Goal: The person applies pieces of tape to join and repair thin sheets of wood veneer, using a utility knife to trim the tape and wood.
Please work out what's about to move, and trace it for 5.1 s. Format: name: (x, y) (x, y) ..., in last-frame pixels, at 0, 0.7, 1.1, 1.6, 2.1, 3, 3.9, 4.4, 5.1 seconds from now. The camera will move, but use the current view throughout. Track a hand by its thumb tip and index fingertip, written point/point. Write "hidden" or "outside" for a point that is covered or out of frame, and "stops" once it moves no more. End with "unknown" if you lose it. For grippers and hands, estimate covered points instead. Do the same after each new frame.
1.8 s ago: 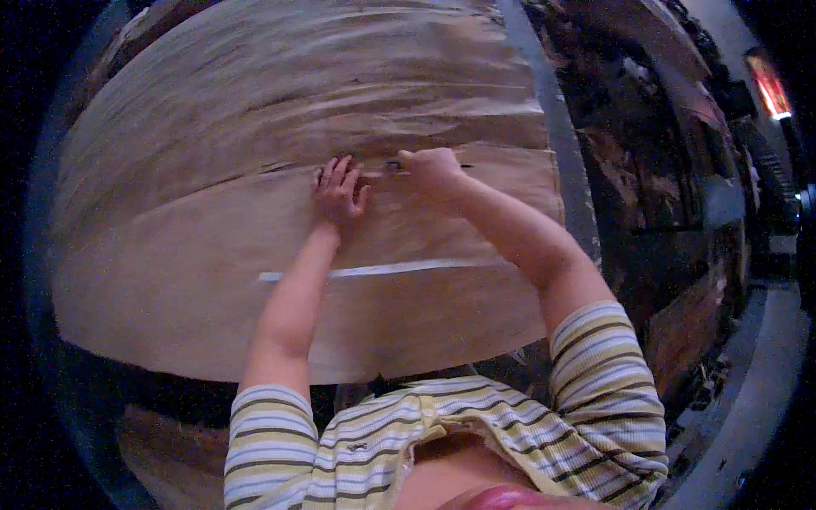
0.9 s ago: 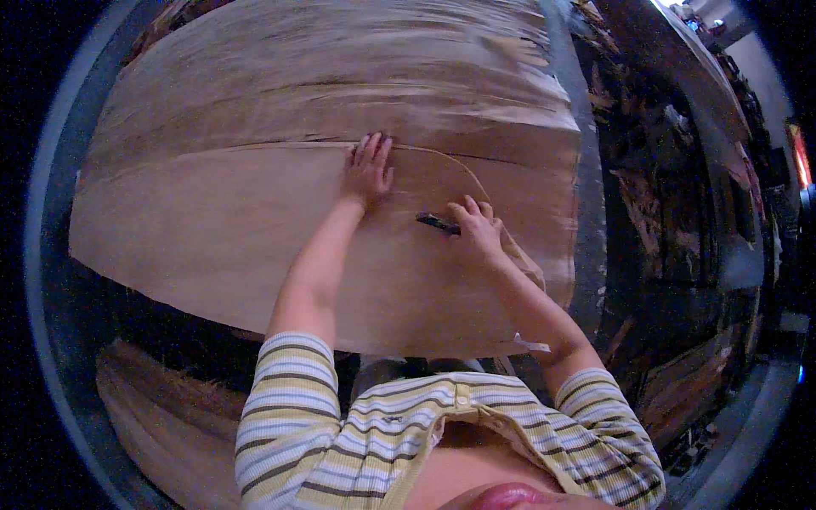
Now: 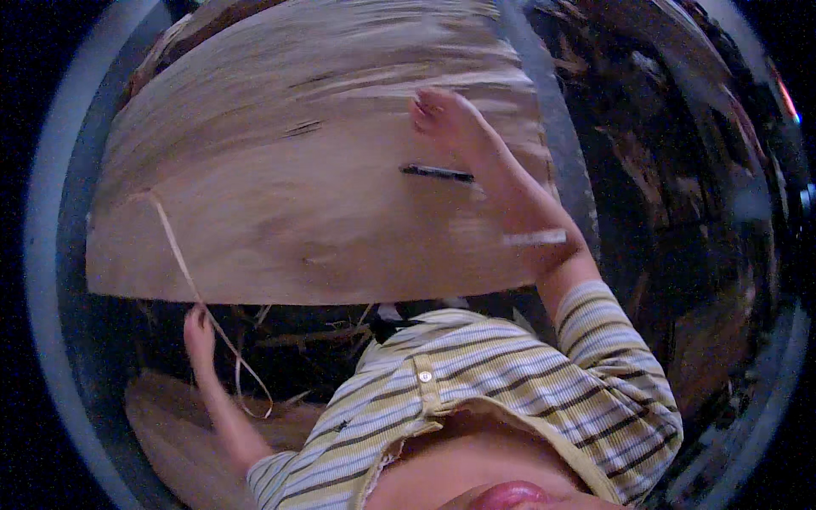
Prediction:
white tape strip: (533, 238) (322, 138) (321, 100) (372, 83) (388, 104) (379, 124) (376, 121) (376, 125) (469, 85)
thin veneer strip: (204, 306) (138, 188) stops
wide veneer sheet: (338, 210) (291, 137) (296, 119) (296, 119) (279, 136) (258, 142) (302, 144) stops
left hand: (206, 316)/(202, 305) (312, 136)/(309, 132) (299, 93)/(298, 89) (293, 101)/(286, 90) (340, 69)/(333, 53) (333, 67)/(322, 48) (350, 92)/(355, 67) (355, 93)/(362, 71) (352, 59)/(352, 44)
right hand: (428, 91)/(420, 99) (303, 70)/(306, 78) (334, 115)/(332, 105) (388, 77)/(390, 72) (380, 63)/(381, 67) (348, 67)/(372, 78) (364, 76)/(370, 74) (356, 79)/(359, 76) (532, 45)/(530, 40)

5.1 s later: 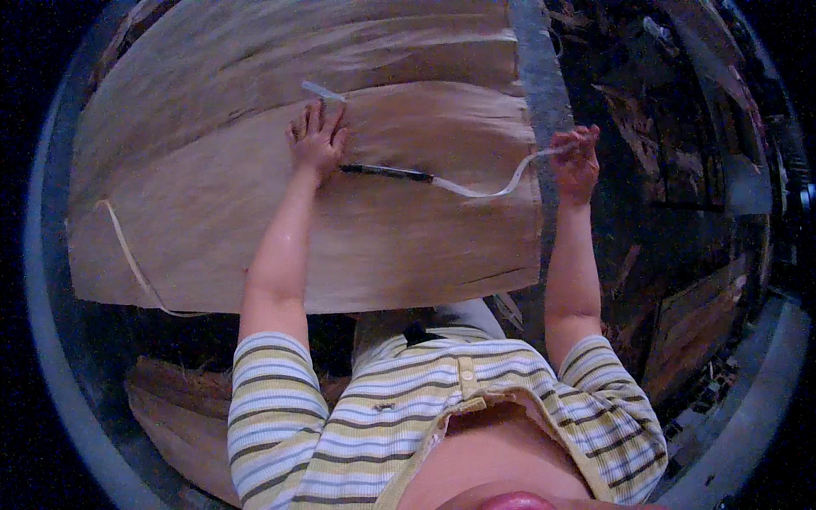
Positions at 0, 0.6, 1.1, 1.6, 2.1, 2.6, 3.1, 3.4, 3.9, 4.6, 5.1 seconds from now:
white tape strip: (507, 189) (508, 68) (457, 21) (472, 49) (597, 56) outside (176, 86) (196, 82) (198, 47) (155, 103) (171, 86)
thin veneer strip: (133, 264) (133, 264) (133, 264) (133, 264) (133, 264) (133, 264) (133, 264) (133, 264) (133, 264) (141, 113) (161, 117)
left hand: (345, 130)/(341, 105) (401, 38)/(396, 15) outside (436, 5)/outside (437, 12)/outside (316, 40)/(321, 33) (159, 82)/(155, 80) (178, 72)/(175, 60) (183, 65)/(180, 51) (145, 98)/(140, 91) (158, 98)/(159, 84)
right hand: (593, 142)/(593, 134) (530, 26)/(536, 16) outside (448, 1)/(461, 6) (632, 51)/(635, 54) outside (162, 70)/(164, 60) (172, 61)/(176, 60) (190, 30)/(189, 28) (145, 89)/(147, 91) (160, 75)/(162, 69)

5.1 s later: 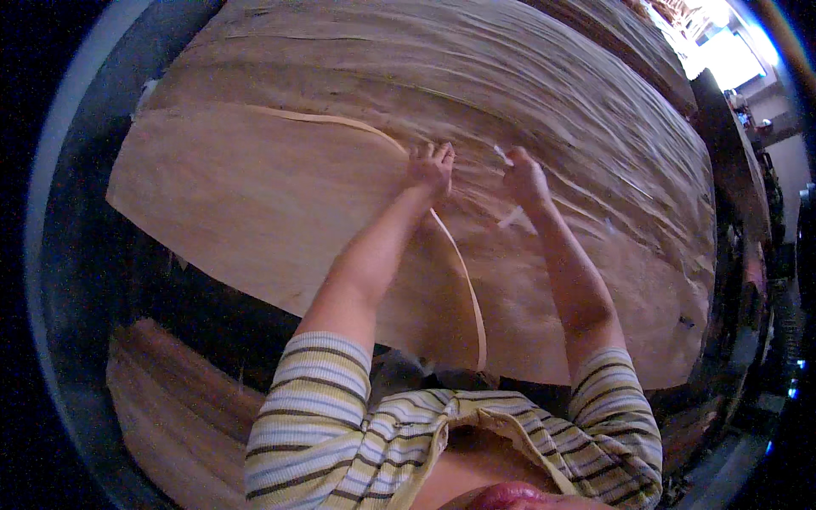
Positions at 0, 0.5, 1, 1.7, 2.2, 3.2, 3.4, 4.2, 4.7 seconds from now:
white tape strip: (513, 210) (512, 263) (332, 214) (287, 175) (345, 178) (221, 193) (180, 191) (173, 126) (172, 166)
thin veneer strip: (431, 207) (367, 192) (116, 254) (135, 173) (135, 173) (135, 173) (135, 173) (135, 173) (141, 220)
left hand: (444, 175)/(452, 153) (353, 192)/(357, 180) (120, 295)/(114, 283) (263, 188)/(256, 178) (308, 133)/(318, 118) (204, 211)/(203, 202) (177, 146)/(174, 138) (177, 131)/(188, 118) (109, 177)/(107, 179)
right hand: (498, 169)/(497, 157) (509, 249)/(507, 237) (332, 207)/(340, 179) (299, 139)/(302, 144) (333, 124)/(345, 134) (215, 185)/(215, 181) (178, 151)/(185, 141) (170, 124)/(176, 125) (169, 171)/(175, 168)

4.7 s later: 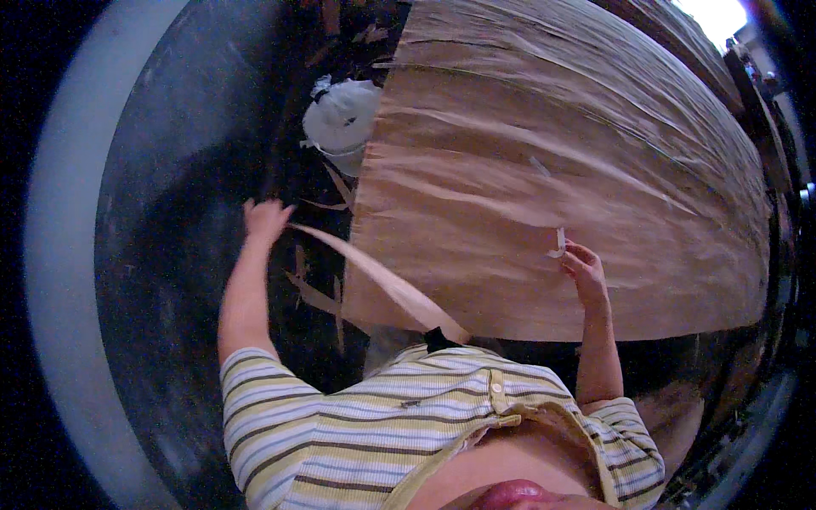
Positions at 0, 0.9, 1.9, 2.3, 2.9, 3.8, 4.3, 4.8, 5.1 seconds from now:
white tape strip: (560, 242) (418, 177) hidden hidden hidden hidden hidden hidden hidden
thin veneer strip: (383, 278) (438, 385) (438, 385) (438, 385) hidden hidden hidden hidden hidden
left hand: (300, 204)/(288, 205) (403, 188)/(405, 168) (493, 221)/(495, 196) (565, 225)/(565, 206) (670, 285)/(669, 268) (760, 239)/(761, 230) (766, 232)/(767, 226) (777, 208)/(780, 202) (776, 210)/(777, 204)
right hand: (568, 252)/(565, 245) (412, 175)/(430, 180) (522, 200)/(523, 197) (666, 295)/(662, 287) (710, 365)/(711, 361) (727, 364)/(725, 365) (751, 312)/(750, 313) (769, 286)/(769, 285) (770, 300)/(770, 301)

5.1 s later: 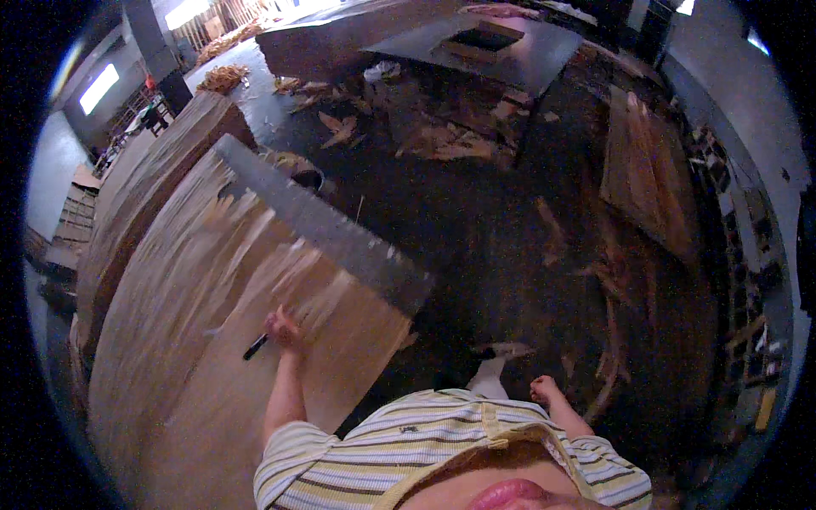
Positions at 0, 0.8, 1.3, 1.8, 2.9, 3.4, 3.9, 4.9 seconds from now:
black utility knife: (258, 344) (278, 382) (287, 266) hidden (220, 148) (175, 197) (159, 223) (111, 302)
left hand: (292, 310)/(283, 301) (300, 379)/(289, 385) (299, 260)/(306, 263) (297, 110)/(292, 114) (206, 216)/(202, 220) (182, 258)/(182, 264) (196, 270)/(199, 274) (127, 362)/(126, 367)
right hand: (529, 380)/(530, 380) (526, 192)/(528, 193) (417, 127)/(418, 128) (288, 112)/(289, 120) (216, 152)/(220, 151) (175, 200)/(177, 198) (160, 225)/(163, 223) (112, 305)/(114, 303)

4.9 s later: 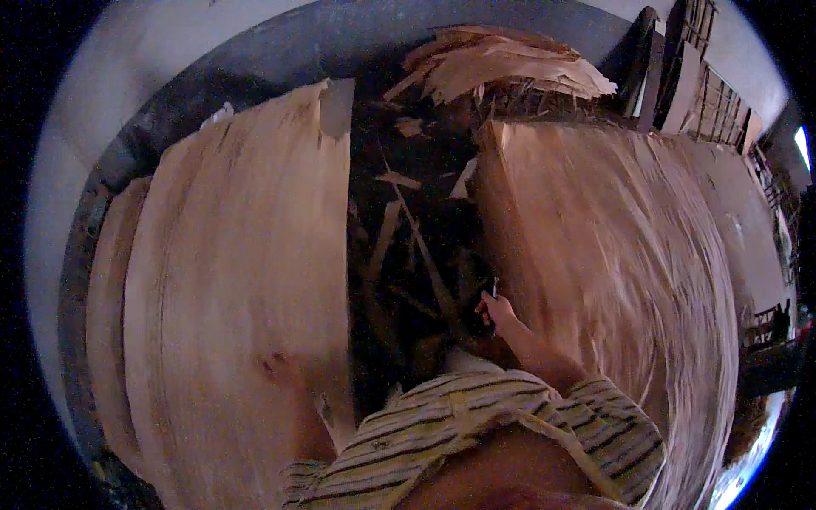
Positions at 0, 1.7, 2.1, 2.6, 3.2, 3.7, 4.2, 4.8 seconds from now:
black utility knife: (495, 293) (477, 69) (471, 49) (479, 36) (454, 0) outside (231, 67) (314, 69)
long veneer piece: (472, 41) (472, 41) (470, 44) outside outside (514, 4) (324, 73) (286, 122)
left hand: (291, 351)/(274, 350) (406, 50)/(406, 54) (436, 33)/(438, 39) outside outside (526, 10)/(532, 7) (404, 65)/(405, 68) (331, 77)/(329, 85)
right hand: (486, 297)/(485, 308) (472, 67)/(469, 71) (468, 48)/(464, 51) (473, 36)/(473, 37) outside outside (229, 66)/(228, 75) (309, 69)/(311, 72)

